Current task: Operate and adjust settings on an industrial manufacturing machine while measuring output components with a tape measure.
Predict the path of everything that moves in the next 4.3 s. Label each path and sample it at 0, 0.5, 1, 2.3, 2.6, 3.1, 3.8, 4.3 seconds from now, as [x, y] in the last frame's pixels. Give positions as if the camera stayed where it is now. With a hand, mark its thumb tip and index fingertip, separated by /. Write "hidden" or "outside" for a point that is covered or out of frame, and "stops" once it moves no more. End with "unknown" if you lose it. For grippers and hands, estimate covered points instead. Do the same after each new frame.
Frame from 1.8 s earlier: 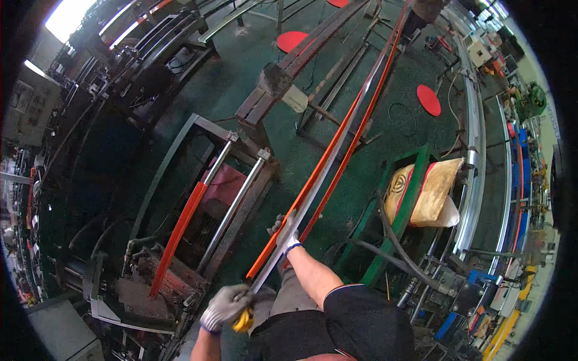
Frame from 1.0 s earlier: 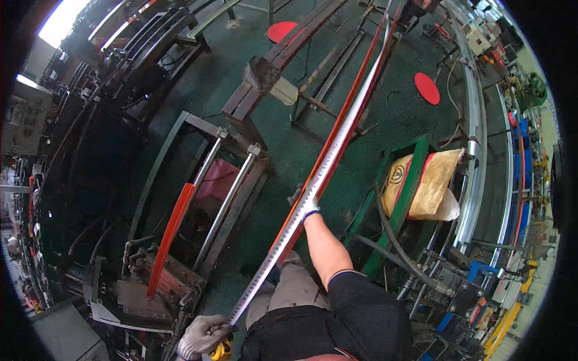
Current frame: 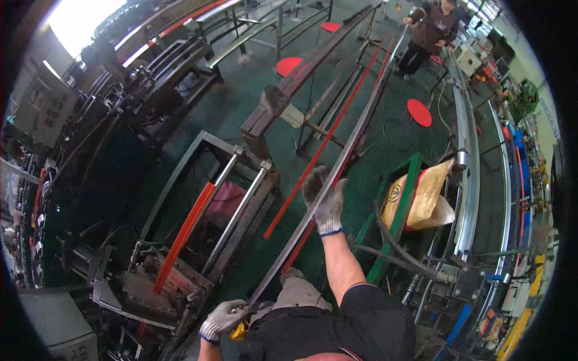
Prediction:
yellow tape measure: [239, 330] [228, 339] [228, 343] outside outside outside outside outside
open-ended steel wrench: hidden hidden hidden hidden hidden hidden [124, 352] [128, 332]
left hand: [245, 310]/[248, 311] [234, 323]/[236, 319] [225, 335]/[226, 325] outside outside outside outside outside
right hand: [345, 177]/[325, 170] [288, 234]/[277, 232] [250, 240]/[241, 244] [164, 347]/[159, 343] outside outside [132, 359]/[129, 354] [136, 341]/[134, 332]

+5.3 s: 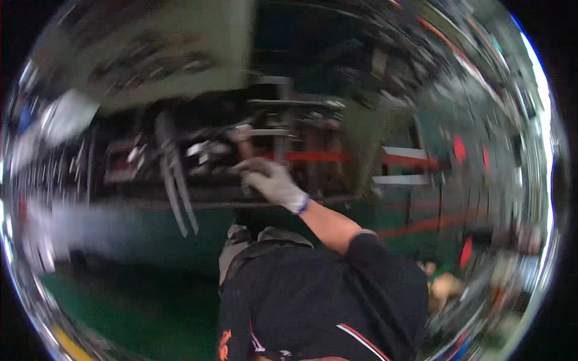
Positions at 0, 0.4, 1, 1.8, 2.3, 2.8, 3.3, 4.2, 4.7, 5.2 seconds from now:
open-ended steel wrench: [246, 152] [241, 160] [283, 194] [365, 241] [386, 252] [428, 267] [434, 268] [453, 269] [464, 262] [468, 265]
long orange metal strip: [433, 223] [433, 223] [433, 223] [439, 237] [422, 195] stops
left hand: [108, 326]/[104, 330] [83, 283]/[72, 278] [210, 185]/[218, 164] [358, 230]/[355, 221] [369, 214]/[365, 212] [419, 202]/[414, 202] [427, 211]/[423, 212] [454, 227]/[450, 227] [475, 217]/[472, 216] [479, 225]/[476, 225]
right hand: [248, 177]/[242, 168] [243, 180]/[235, 177] [283, 215]/[280, 204] [353, 236]/[352, 233] [383, 257]/[383, 251] [427, 267]/[425, 266] [433, 269]/[432, 269] [452, 267]/[452, 267] [464, 263]/[461, 264] [467, 266]/[467, 266]

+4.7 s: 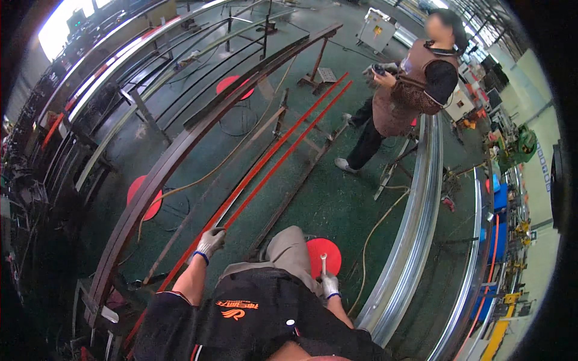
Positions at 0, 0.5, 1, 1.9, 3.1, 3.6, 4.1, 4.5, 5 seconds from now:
open-ended steel wrench: [324, 268] [368, 223] [387, 164] [399, 127] [377, 57] [345, 30] [299, 21] [280, 28] [275, 35]
left hand: [223, 232]/[224, 232] [278, 197]/[275, 204] [335, 137]/[330, 140] [353, 88]/[349, 92] [331, 27]/[325, 25] [331, 28]/[327, 26] [328, 31]/[335, 32] [333, 36]/[339, 36] [302, 31]/[304, 36]
right hand: [322, 274]/[319, 276] [365, 231]/[365, 231] [387, 167]/[385, 168] [398, 130]/[398, 131] [375, 58]/[376, 59] [345, 30]/[347, 32] [300, 20]/[301, 22] [281, 25]/[280, 28] [276, 33]/[276, 36]

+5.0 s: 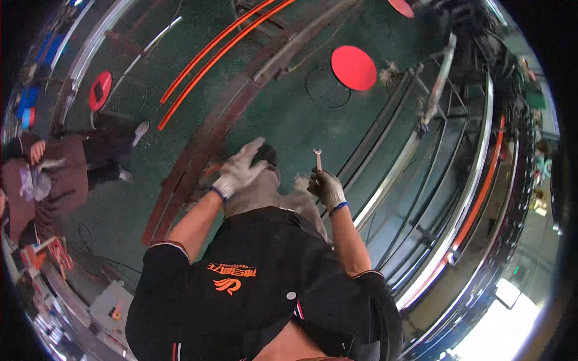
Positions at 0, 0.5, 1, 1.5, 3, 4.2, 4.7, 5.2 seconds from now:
open-ended steel wrench: [319, 165] [309, 89] [292, 83] [295, 81] [300, 90] [296, 89] [300, 85] [367, 135]
left hand: [262, 163]/[258, 138] [279, 103]/[265, 88] [283, 99]/[283, 84] [287, 93]/[283, 81] [289, 93]/[279, 88] [287, 89]/[279, 88] [287, 88]/[277, 88] [285, 101]/[266, 106]
right hand: [318, 171]/[315, 168] [313, 99]/[310, 100] [286, 78]/[284, 82] [290, 77]/[288, 80] [308, 74]/[301, 77] [301, 73]/[296, 79] [298, 83]/[297, 89] [365, 139]/[369, 144]

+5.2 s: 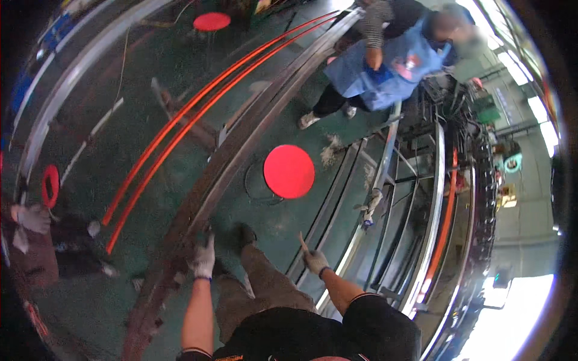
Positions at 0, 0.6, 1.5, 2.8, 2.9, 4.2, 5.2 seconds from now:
open-ended steel wrench: [304, 246] [260, 240] [271, 247] [183, 309] [179, 311] [118, 322] [32, 137]
left hand: [213, 236]/[197, 235] [195, 281]/[186, 278] [188, 297]/[183, 295] outside outside [69, 307]/[70, 302] [30, 129]/[36, 134]
right hand: [302, 253]/[307, 254] [264, 251]/[268, 254] [272, 256]/[275, 260] [188, 314]/[193, 310] [184, 317]/[190, 312] [119, 331]/[125, 329] [30, 157]/[37, 150]

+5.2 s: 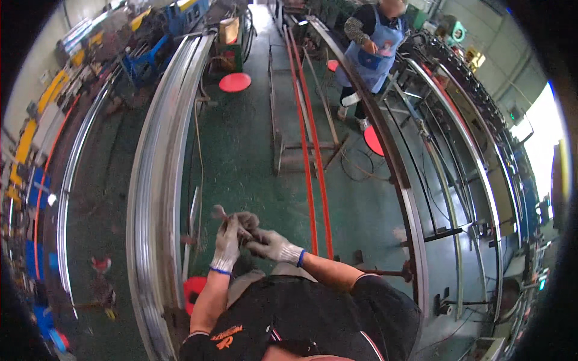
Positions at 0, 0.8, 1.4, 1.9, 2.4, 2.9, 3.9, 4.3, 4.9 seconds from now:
open-ended steel wrench: [235, 226] [207, 115] [212, 69] [220, 65] [253, 48] [274, 51] [288, 73] [283, 77] [280, 82]
long orange metal strip: [313, 131] [313, 131] [313, 131] [313, 131] [313, 131] [313, 131] [298, 83] [289, 83] [284, 83]
long orange metal strip: [303, 131] [303, 131] [303, 131] [303, 131] [303, 131] [297, 109] [289, 83] [282, 83] [277, 91]
left hand: [235, 216]/[247, 215] [212, 107]/[219, 112] [216, 62]/[221, 67] [225, 61]/[229, 66] [259, 44]/[260, 51] [277, 51]/[277, 56] [294, 74]/[290, 76] [288, 76]/[285, 79] [286, 81]/[284, 85]
right hand: [250, 244]/[248, 235] [246, 116]/[249, 118] [250, 86]/[254, 93] [252, 82]/[256, 86] [278, 80]/[280, 85] [301, 108]/[300, 115] [300, 89]/[307, 92] [293, 91]/[296, 95] [288, 96]/[288, 101]

